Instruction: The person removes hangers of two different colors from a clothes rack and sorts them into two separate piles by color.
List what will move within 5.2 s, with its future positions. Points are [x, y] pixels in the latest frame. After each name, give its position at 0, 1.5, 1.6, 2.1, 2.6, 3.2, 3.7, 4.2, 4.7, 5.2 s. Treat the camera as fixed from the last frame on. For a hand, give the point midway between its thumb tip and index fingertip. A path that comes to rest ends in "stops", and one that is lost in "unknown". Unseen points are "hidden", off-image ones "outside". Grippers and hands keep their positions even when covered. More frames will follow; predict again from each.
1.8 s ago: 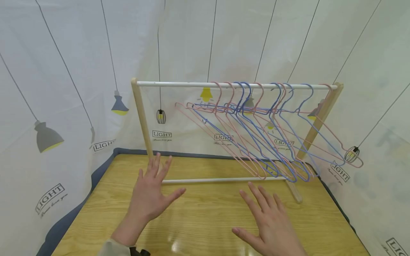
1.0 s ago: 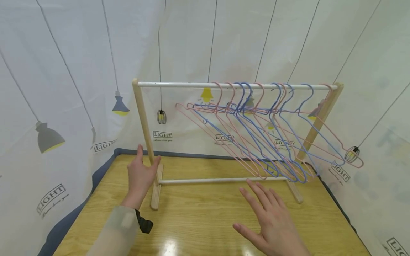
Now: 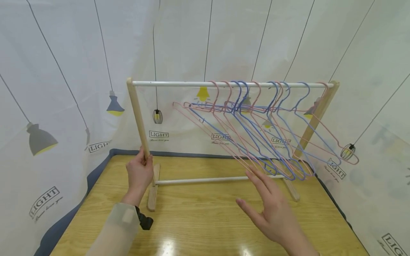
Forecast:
pink wire hanger: [216, 127] [211, 128] [210, 128] [208, 127] [218, 134] [217, 178] [210, 217] [209, 227] stops
right hand: [241, 182] [235, 157] [235, 157] [241, 153] [255, 165] [262, 198] [255, 225] [252, 227] [251, 209] [260, 189]

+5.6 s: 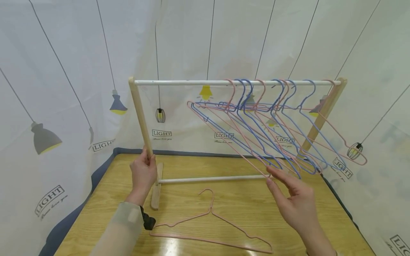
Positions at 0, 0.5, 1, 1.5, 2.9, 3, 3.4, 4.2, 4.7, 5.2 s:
pink wire hanger: [229, 127] [228, 127] [228, 127] [227, 126] [230, 121] [230, 123] [229, 139] [220, 189] [213, 219] [210, 229]
right hand: [265, 173] [256, 157] [251, 153] [249, 153] [263, 150] [265, 153] [267, 168] [254, 200] [246, 222] [246, 226]

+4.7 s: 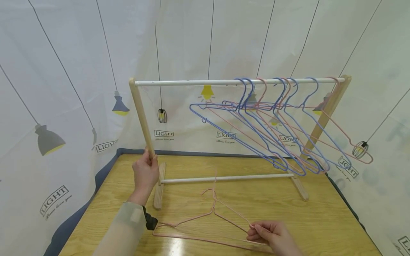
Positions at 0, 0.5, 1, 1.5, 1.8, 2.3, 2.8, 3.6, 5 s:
pink wire hanger: [215, 220] [212, 229] stops
blue notched wire hanger: [241, 127] [241, 127] [241, 127] [241, 127] [241, 127] [237, 128] [235, 127] [233, 128] [233, 156]
right hand: [249, 223] [249, 227] [257, 196] [267, 166] [270, 155] [270, 148] [262, 151] [265, 149] [276, 173]

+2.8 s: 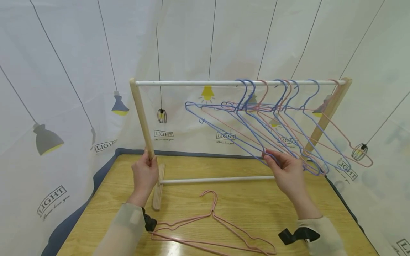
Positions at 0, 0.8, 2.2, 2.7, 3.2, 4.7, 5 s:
blue notched wire hanger: [236, 128] [234, 129] [233, 157] [237, 190] [258, 208] [275, 223] [275, 223]
right hand: [262, 152] [265, 150] [277, 175] [280, 200] [300, 217] [306, 197] [301, 179]

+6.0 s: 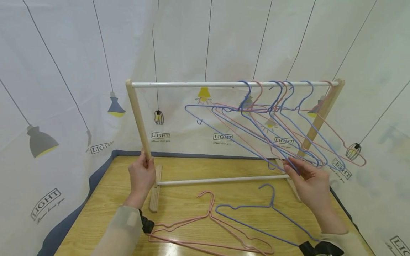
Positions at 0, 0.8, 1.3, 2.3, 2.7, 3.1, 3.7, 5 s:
blue hanger with small hooks: [242, 128] [236, 133] [237, 132] [234, 149] [242, 170] [243, 190] [263, 197] hidden
right hand: [283, 162] [283, 158] [290, 154] [298, 167] [300, 187] [299, 203] [314, 214] unknown

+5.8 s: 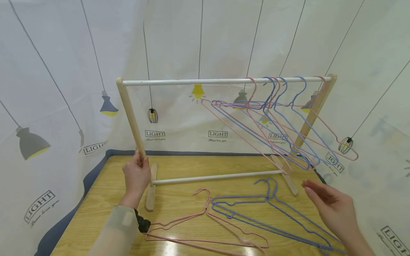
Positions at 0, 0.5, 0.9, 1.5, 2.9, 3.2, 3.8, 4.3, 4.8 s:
pink wire hanger: [247, 124] [247, 124] [248, 125] [243, 126] [235, 176] [222, 201] [209, 225] [206, 228] [206, 228]
right hand: [301, 182] [283, 162] [273, 154] [274, 150] [274, 189] [263, 206] [251, 228] [247, 223] [265, 193]

